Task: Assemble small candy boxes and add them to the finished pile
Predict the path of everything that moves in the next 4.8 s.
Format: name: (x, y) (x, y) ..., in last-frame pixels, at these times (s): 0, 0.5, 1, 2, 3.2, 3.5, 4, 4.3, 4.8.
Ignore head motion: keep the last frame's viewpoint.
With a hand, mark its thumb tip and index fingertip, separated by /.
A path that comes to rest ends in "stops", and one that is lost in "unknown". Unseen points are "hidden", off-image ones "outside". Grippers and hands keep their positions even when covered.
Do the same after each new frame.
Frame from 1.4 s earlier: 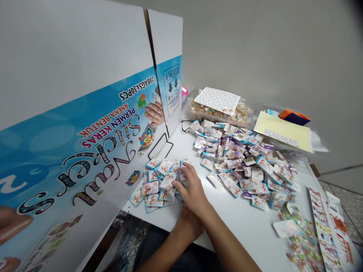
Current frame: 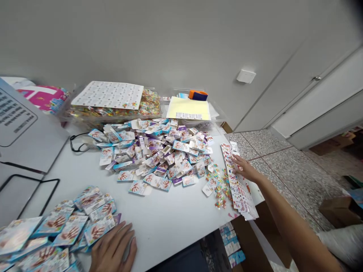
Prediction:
small nail sticker sheet: hidden (247, 166) (173, 247) (181, 250) (154, 268) (186, 245) (225, 216) (222, 199) (218, 198)
small blue and white candy box: (209, 187) (209, 187) (209, 187) (209, 187) (209, 187) (209, 187) (209, 187) (203, 195) (190, 212)
left hand: (134, 238)/(137, 233) (144, 243)/(146, 232) (168, 220)/(173, 226) (182, 228)/(181, 225) (155, 260)/outside (156, 253)/(157, 264) (185, 229)/(185, 226) (212, 196)/(206, 182) (190, 217)/(190, 208)
right hand: (233, 170)/(229, 160) (241, 168)/(241, 168) outside/(161, 257) (185, 260)/(185, 249) (161, 268)/(157, 252) outside/(151, 262) (221, 225)/(216, 214) (217, 204)/(216, 201) (213, 201)/(218, 203)

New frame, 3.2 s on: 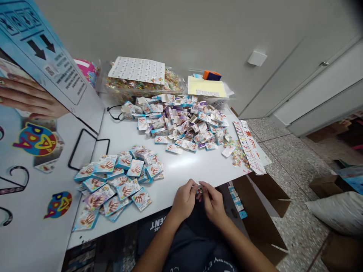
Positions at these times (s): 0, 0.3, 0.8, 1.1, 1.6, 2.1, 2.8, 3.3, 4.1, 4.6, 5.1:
small nail sticker sheet: (198, 190) (217, 180) (242, 166) (237, 159) (237, 155) (199, 169) (189, 173) (197, 176) hidden hidden hidden
small blue and white candy box: (228, 150) (228, 150) (228, 150) (224, 154) (216, 163) (192, 176) (186, 186) (195, 187) (190, 186) (189, 187) (187, 189)
left hand: (198, 185)/(199, 193) (197, 183)/(197, 191) (213, 174)/(212, 173) (230, 156)/(224, 146) (216, 166)/(216, 161) (197, 171)/(189, 169) (199, 192)/(196, 182) (204, 190)/(203, 182) (188, 175)/(191, 174) (188, 179)/(191, 178) (183, 177)/(184, 181)
right hand: (203, 190)/(197, 183) (200, 193)/(196, 186) (239, 172)/(235, 166) (234, 162)/(232, 161) (233, 156)/(236, 158) (200, 166)/(202, 164) (190, 176)/(187, 167) (197, 178)/(194, 168) (195, 185)/(194, 182) (194, 187)/(188, 186) (190, 184)/(186, 177)

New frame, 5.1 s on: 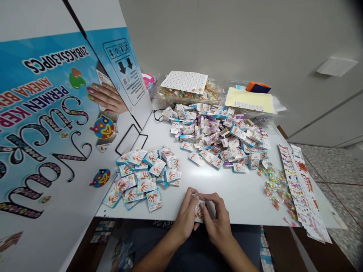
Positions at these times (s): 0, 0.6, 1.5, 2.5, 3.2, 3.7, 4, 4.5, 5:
small blue and white candy box: (199, 210) (201, 212) (206, 202) (201, 203) (199, 202) (152, 174) (137, 156) (140, 154) hidden
heap of closed candy boxes: (145, 177) (145, 177) (145, 177) (145, 177) (145, 177) (145, 177) (145, 177) (145, 175) (143, 169)
left hand: (198, 194)/(198, 198) (202, 196)/(203, 201) (205, 197)/(208, 193) (195, 198)/(202, 195) (196, 204)/(198, 196) (158, 176)/(149, 171) (147, 162)/(134, 150) (156, 171)/(139, 159) (154, 164)/(141, 152)
right hand: (204, 205)/(201, 195) (205, 200)/(202, 199) (214, 205)/(213, 200) (204, 210)/(206, 195) (206, 210)/(205, 202) (212, 202)/(209, 192) (254, 199)/(252, 192) (208, 202)/(209, 186) (161, 165)/(168, 148)

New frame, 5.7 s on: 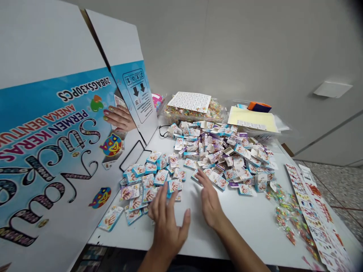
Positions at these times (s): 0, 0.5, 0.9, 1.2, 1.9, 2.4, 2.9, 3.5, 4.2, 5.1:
small nail sticker sheet: hidden hidden hidden (320, 191) (237, 236) (232, 237) (242, 229) (275, 193) (282, 193) (226, 213)
small blue and white candy box: (201, 178) (201, 178) (201, 178) (201, 178) (201, 178) (201, 178) (201, 178) (204, 187) (208, 196) (211, 221)
left hand: (184, 207)/(178, 189) (214, 224)/(219, 212) (216, 224)/(218, 213) (216, 223)/(219, 212) (239, 226)/(244, 228) unknown
right hand: (200, 188)/(194, 175) (340, 204)/(336, 204) (310, 194)/(309, 191) (311, 194)/(315, 197) (246, 255)/(236, 233) (240, 232)/(231, 233) (250, 228)/(237, 216) (269, 196)/(268, 192) (277, 193)/(273, 192) (230, 216)/(226, 209)

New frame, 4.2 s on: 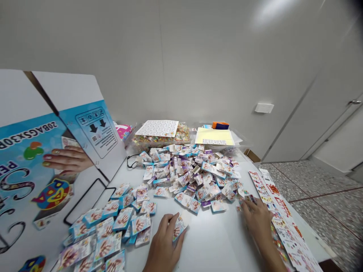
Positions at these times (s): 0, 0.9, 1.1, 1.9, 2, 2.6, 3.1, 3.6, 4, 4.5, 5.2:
small nail sticker sheet: (248, 200) (194, 242) (186, 259) hidden hidden hidden hidden hidden hidden hidden hidden
small blue and white candy box: (179, 227) (181, 259) (182, 269) outside outside outside outside outside (107, 228) (106, 229) (105, 231)
small nail sticker sheet: hidden hidden hidden hidden hidden hidden hidden hidden hidden (271, 200) (235, 236)
left hand: (181, 228)/(179, 214) (193, 264)/(189, 256) (191, 271)/(188, 268) outside/(198, 271) outside (187, 266)/(191, 270) (183, 255)/(187, 259) (180, 261)/(183, 265) (120, 231)/(105, 223) unknown
right hand: (244, 202)/(243, 201) (197, 244)/(196, 237) (193, 256)/(184, 255) (194, 264)/(185, 253) (195, 260)/(194, 248) outside (186, 263)/(186, 261) outside (238, 233)/(248, 214) (269, 209)/(263, 196) (234, 239)/(229, 235)

